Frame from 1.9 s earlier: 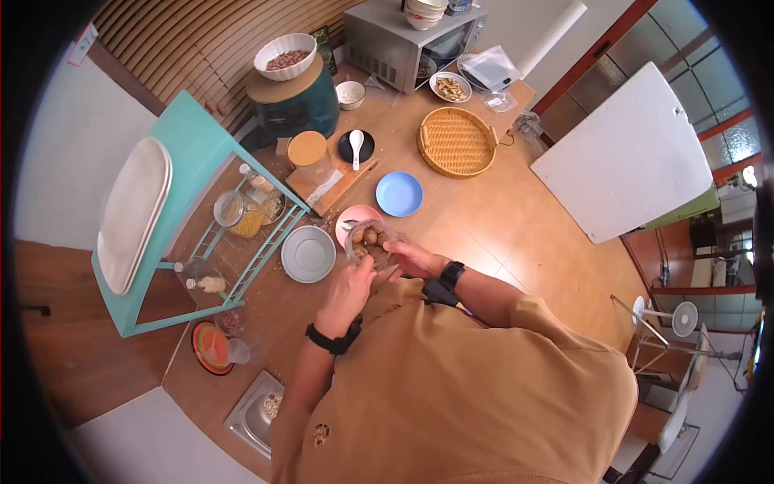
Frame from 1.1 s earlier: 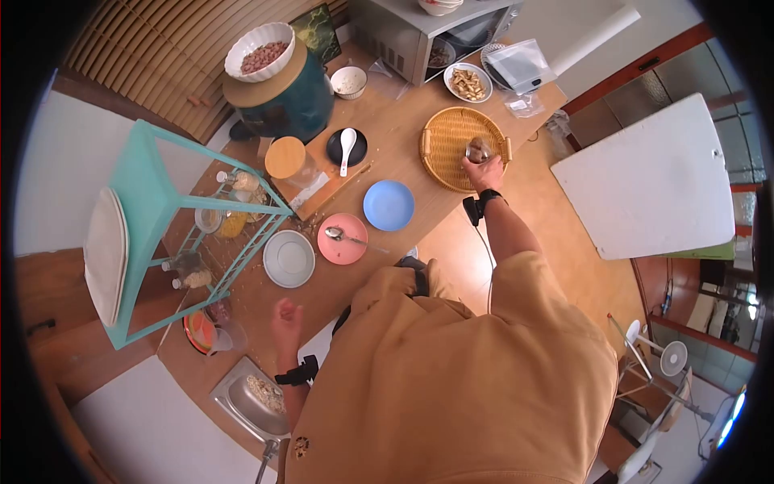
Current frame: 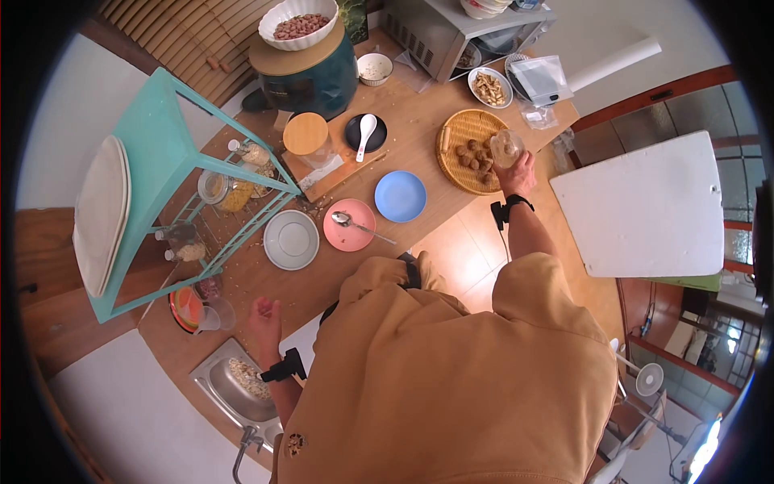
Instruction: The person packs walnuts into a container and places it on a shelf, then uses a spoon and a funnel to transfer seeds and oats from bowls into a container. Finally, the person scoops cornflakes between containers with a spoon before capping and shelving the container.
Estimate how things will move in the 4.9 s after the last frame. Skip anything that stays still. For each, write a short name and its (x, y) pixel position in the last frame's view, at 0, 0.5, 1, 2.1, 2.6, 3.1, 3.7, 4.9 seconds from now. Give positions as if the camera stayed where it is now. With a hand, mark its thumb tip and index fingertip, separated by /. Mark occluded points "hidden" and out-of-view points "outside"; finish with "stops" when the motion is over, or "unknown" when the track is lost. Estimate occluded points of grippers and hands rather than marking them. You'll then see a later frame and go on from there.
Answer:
clear round container: (505, 148) (474, 127) (485, 140) (413, 144) (416, 140) stops
glass jar of yellow flakes: (226, 191) (226, 191) (226, 191) (226, 191) (226, 191) (223, 189) (221, 212) (394, 202)
left hand: (275, 303)/(266, 299) (280, 306)/(270, 302) (280, 318)/(270, 311) (280, 324)/(272, 322) (245, 269)/(226, 261) (227, 197)/(202, 166) (220, 228)/(196, 193) (390, 220)/(391, 172)
right hand: (496, 164)/(522, 150) (476, 132)/(477, 133) (474, 154)/(500, 146) (423, 140)/(420, 145) (428, 139)/(423, 152) (426, 157)/(425, 163) (431, 227)/(435, 228) (441, 220)/(438, 224)

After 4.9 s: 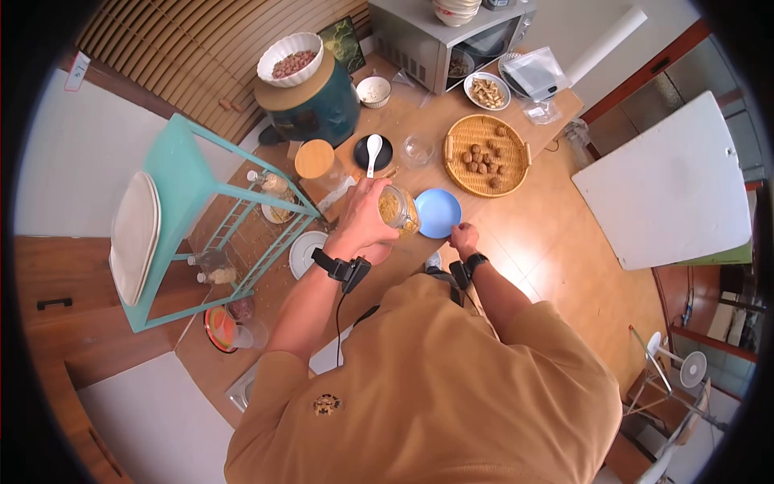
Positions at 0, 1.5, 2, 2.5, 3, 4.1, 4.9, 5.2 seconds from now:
glass jar of yellow flakes: (398, 211) (403, 114) stops
small clear oat bottle: (270, 183) (270, 183) (270, 183) (273, 185) (256, 257) (316, 293) (311, 288) (315, 293)
small silver bottle cap: (253, 175) (253, 175) (247, 203) (242, 236) (238, 274) (293, 301) (282, 293) (279, 301)
left hand: (392, 226)/(387, 182) (409, 147)/(407, 127) (256, 216)/(242, 208) (262, 186)/(255, 174) (245, 274)/(233, 268) (295, 313)/(287, 298) (293, 308)/(284, 288) (285, 312)/(272, 292)
right hand: (455, 227)/(453, 231) (442, 218)/(443, 230) (463, 242)/(463, 249) (482, 269)/(481, 272) (370, 271)/(371, 262) (314, 312)/(308, 295) (315, 317)/(303, 307) (313, 321)/(304, 316)

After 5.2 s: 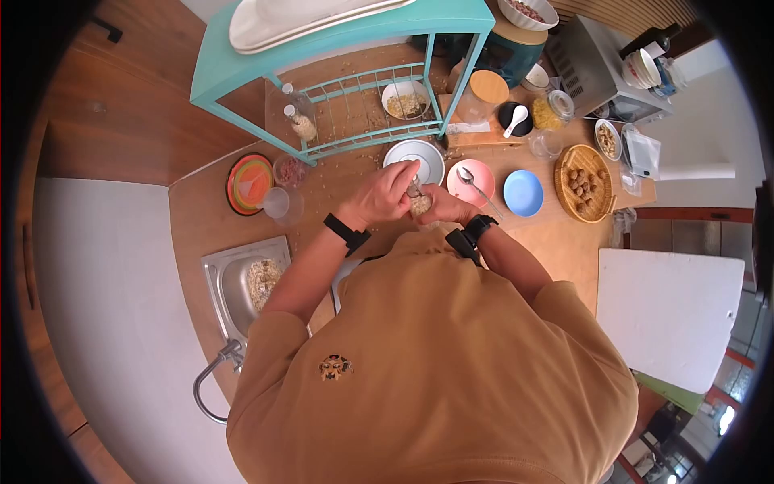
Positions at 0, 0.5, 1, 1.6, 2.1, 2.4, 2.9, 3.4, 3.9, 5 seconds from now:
small clear oat bottle: (417, 197) (417, 197) (417, 195) (430, 187) (436, 204) (437, 205) (441, 197) (448, 188) (448, 182) (446, 177)
small silver bottle cap: (411, 178) (411, 178) (410, 177) (412, 170) (418, 198) hidden hidden hidden hidden hidden
left hand: (402, 194)/(418, 164) (404, 187)/(421, 161) (407, 186)/(417, 173) (417, 178)/(425, 167) (423, 199)/(427, 193) (421, 198)/(426, 192) (425, 194)/(428, 189) (427, 190)/(431, 185) stops
right hand: (419, 221)/(409, 210) (417, 222)/(409, 210) (423, 219)/(417, 201) (437, 215)/(432, 194) (428, 210)/(431, 205) (427, 203)/(430, 206) (429, 195)/(433, 199) (432, 189)/(441, 184) (431, 183)/(443, 176) (431, 179)/(442, 174)

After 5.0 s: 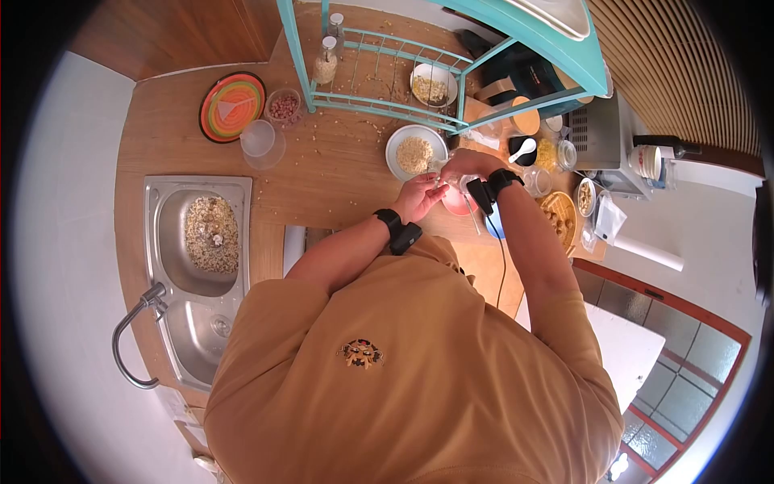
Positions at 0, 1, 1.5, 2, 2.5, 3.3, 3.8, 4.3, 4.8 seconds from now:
small clear oat bottle: (456, 180) (453, 178) (457, 183) (462, 198) (387, 189) (300, 132) (308, 139) stops
small silver bottle cap: hidden hidden hidden (416, 167) (366, 181) (321, 154) (296, 140) stops
left hand: (435, 181)/(438, 176) (433, 181)/(435, 177) (432, 182)/(433, 177) (420, 171)/(420, 158) (390, 187)/(385, 169) (311, 134)/(296, 119) (308, 140)/(293, 122) (358, 53)/(347, 22) (345, 51)/(341, 40)
right hand: (446, 178)/(453, 176) (443, 181)/(447, 182) (448, 180)/(452, 185) (458, 205)/(447, 187) (391, 209)/(386, 174) (659, 451)/(654, 447) (660, 456)/(635, 443) (661, 443)/(636, 444) (655, 366)/(632, 361)

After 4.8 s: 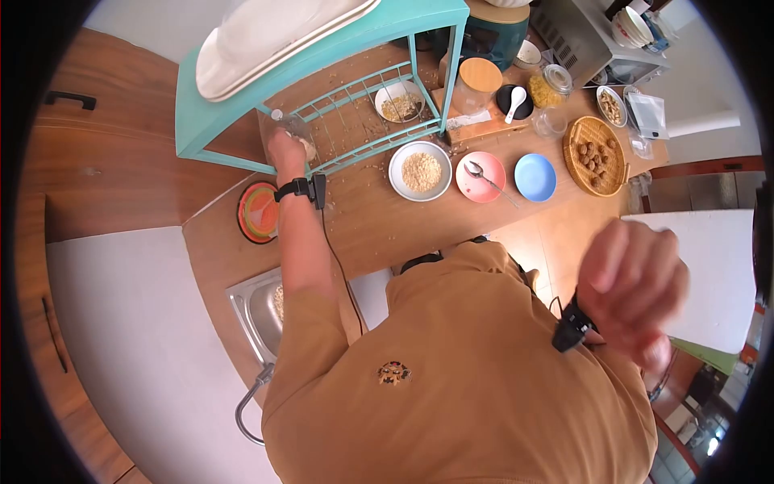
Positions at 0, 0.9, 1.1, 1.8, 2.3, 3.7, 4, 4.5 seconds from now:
small clear oat bottle: (302, 146) (436, 210) (433, 222) (428, 215) (435, 210) (449, 207) (449, 204) (450, 200)
small silver bottle cap: hidden (417, 209) (415, 219) hidden hidden (427, 197) stops
left hand: (295, 137)/(287, 131) (424, 225)/(420, 206) (431, 240)/(425, 215) (425, 220)/(435, 211) (419, 198)/(432, 191) (429, 200)/(423, 194) stops
right hand: (658, 346)/(632, 333) (438, 229)/(430, 206) (440, 248)/(422, 228) (445, 241)/(429, 225) (453, 231)/(438, 215) (441, 206)/(441, 211) (440, 202)/(440, 208) (440, 197)/(441, 203)

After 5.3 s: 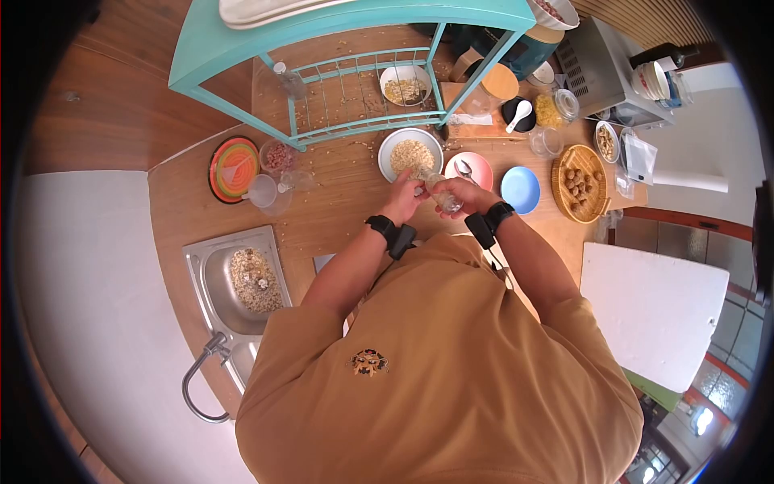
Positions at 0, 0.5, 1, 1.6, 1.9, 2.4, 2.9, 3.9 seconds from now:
small clear oat bottle: (439, 191) (441, 193) (442, 194) (445, 194) (442, 190) (438, 189) (442, 193) (434, 208)
small silver bottle cap: (418, 190) (416, 189) hidden hidden hidden hidden hidden (402, 194)
left hand: (421, 183)/(416, 169) (419, 182)/(421, 171) (419, 185)/(411, 178) (415, 183)/(407, 180) (415, 182)/(408, 178) (412, 182)/(406, 180) (416, 186)/(410, 183) (403, 204)/(408, 184)
right hand: (434, 190)/(431, 194) (432, 190)/(432, 194) (435, 189)/(434, 193) (439, 186)/(436, 191) (438, 182)/(434, 190) (436, 181)/(432, 192) (441, 183)/(435, 196) (450, 228)/(439, 213)

